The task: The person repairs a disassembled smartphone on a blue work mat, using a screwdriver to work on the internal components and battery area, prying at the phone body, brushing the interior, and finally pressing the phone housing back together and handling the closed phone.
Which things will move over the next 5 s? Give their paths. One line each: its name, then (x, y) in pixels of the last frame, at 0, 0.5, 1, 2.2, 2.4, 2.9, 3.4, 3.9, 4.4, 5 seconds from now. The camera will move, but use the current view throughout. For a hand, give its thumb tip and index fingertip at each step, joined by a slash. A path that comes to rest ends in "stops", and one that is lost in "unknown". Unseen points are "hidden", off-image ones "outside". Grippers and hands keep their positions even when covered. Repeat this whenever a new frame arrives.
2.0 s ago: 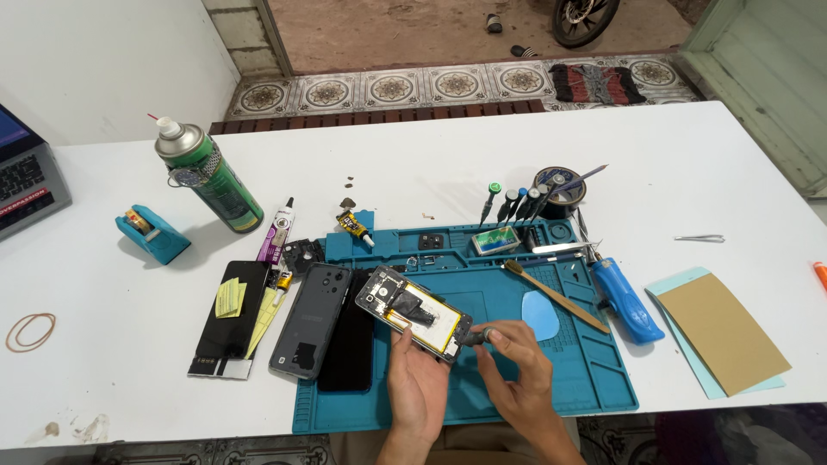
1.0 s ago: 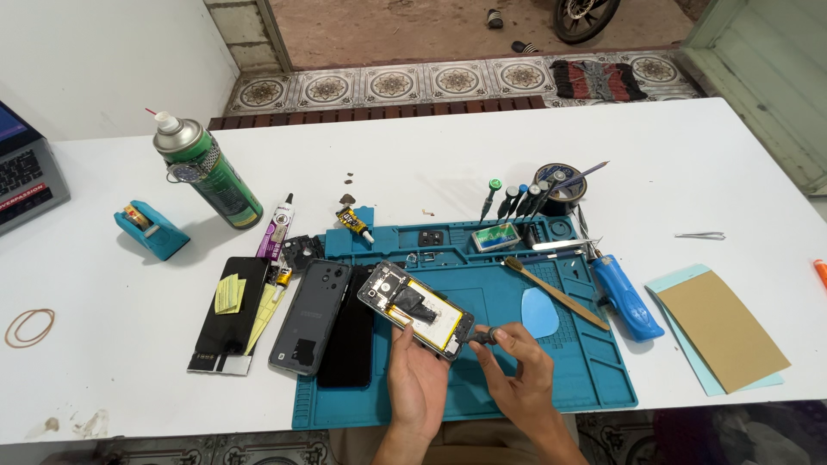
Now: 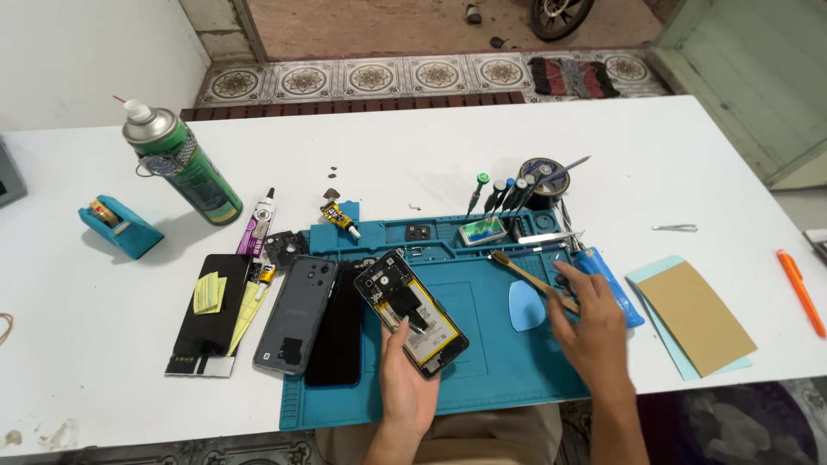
opened smartphone with exposed battery: (411, 313) (421, 311) (434, 335) (433, 335) (430, 334) (431, 333) (430, 336) (426, 336) stops
wooden brush: (536, 282) (538, 267) (460, 321) (447, 346) (445, 339) (443, 344) (444, 342) (445, 342) (445, 340) (453, 326)
black screwdriver with silver cap: (525, 316) (566, 303) (498, 336) (494, 356) (491, 355) (489, 354) (488, 352) (491, 350) (492, 350) (497, 339)
left hand: (401, 325)/(402, 298) (405, 319)/(426, 292) (395, 329)/(436, 303) (387, 326)/(444, 306) (384, 326)/(440, 304) (386, 325)/(441, 305) (382, 323)/(438, 301) (379, 324)/(433, 299) (370, 326)/(422, 297) (369, 324)/(418, 297)
right hand: (552, 296)/(561, 269) (558, 308)/(554, 303) (482, 331)/(492, 343) (470, 350)/(479, 356) (468, 348)/(482, 357) (464, 350)/(483, 359) (464, 348)/(480, 359) (464, 348)/(489, 363) (463, 348)/(485, 361) (473, 331)/(494, 352)

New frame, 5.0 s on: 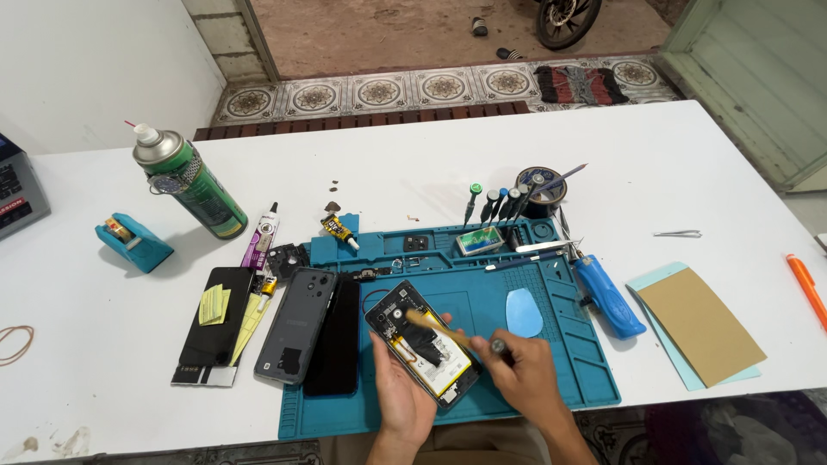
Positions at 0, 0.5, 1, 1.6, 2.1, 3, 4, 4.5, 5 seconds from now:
opened smartphone with exposed battery: (423, 344) (423, 344) (397, 335) (352, 342) (348, 348) (452, 342) (502, 316) stops
grey and blue phone back cover: (296, 325) (296, 325) (296, 325) (296, 325) (296, 325) (296, 325) (299, 317) (283, 295) (418, 295)
wooden brush: (455, 336) (456, 333) (455, 338) (451, 367) (446, 379) (492, 297) (462, 304) stops
black screwdriver with silver cap: (500, 349) (502, 347) (500, 350) (495, 368) (492, 374) (528, 324) (526, 370) (530, 368) (534, 372)
left hand: (371, 334)/(420, 307) (373, 334)/(419, 308) (347, 345)/(380, 302) (317, 365)/(342, 313) (312, 372)/(340, 323) (424, 322)/(451, 313) (305, 329)/(253, 318) (289, 306)/(274, 313) (425, 319)/(426, 297)
right hand: (476, 340)/(497, 362) (477, 339)/(499, 361) (471, 344)/(502, 364) (466, 368)/(494, 380) (460, 379)/(495, 380) (511, 316)/(521, 328) (493, 340)/(509, 338) (496, 338)/(514, 335) (497, 345)/(513, 339)

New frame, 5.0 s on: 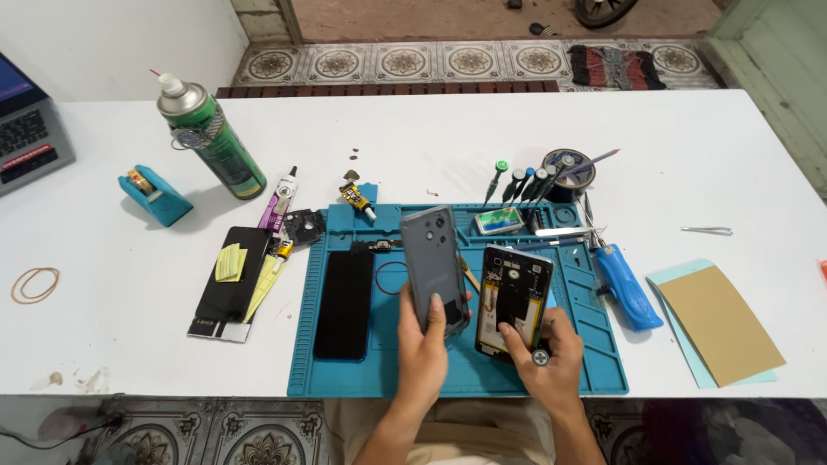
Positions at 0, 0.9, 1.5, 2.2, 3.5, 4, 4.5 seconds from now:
opened smartphone with exposed battery: (513, 302) (492, 281) (480, 284) (475, 288) (428, 292) (441, 304) (439, 309)
grey and blue phone back cover: (434, 270) (454, 281) (457, 289) (463, 290) (419, 315) (431, 324) (430, 329)
black screwdriver with silver cap: (540, 357) (512, 329) (507, 333) (495, 335) (516, 327) (497, 349) (500, 368)
left hand: (436, 294)/(439, 273) (462, 314)/(460, 280) (480, 324)/(460, 273) (488, 364)/(465, 279) (443, 328)/(437, 317) (449, 342)/(445, 317) (446, 359)/(436, 316)
right hand: (506, 326)/(522, 322) (502, 302)/(512, 282) (488, 304)/(488, 277) (468, 332)/(476, 277) (482, 315)/(489, 287) (476, 345)/(482, 306) (478, 353)/(472, 319)

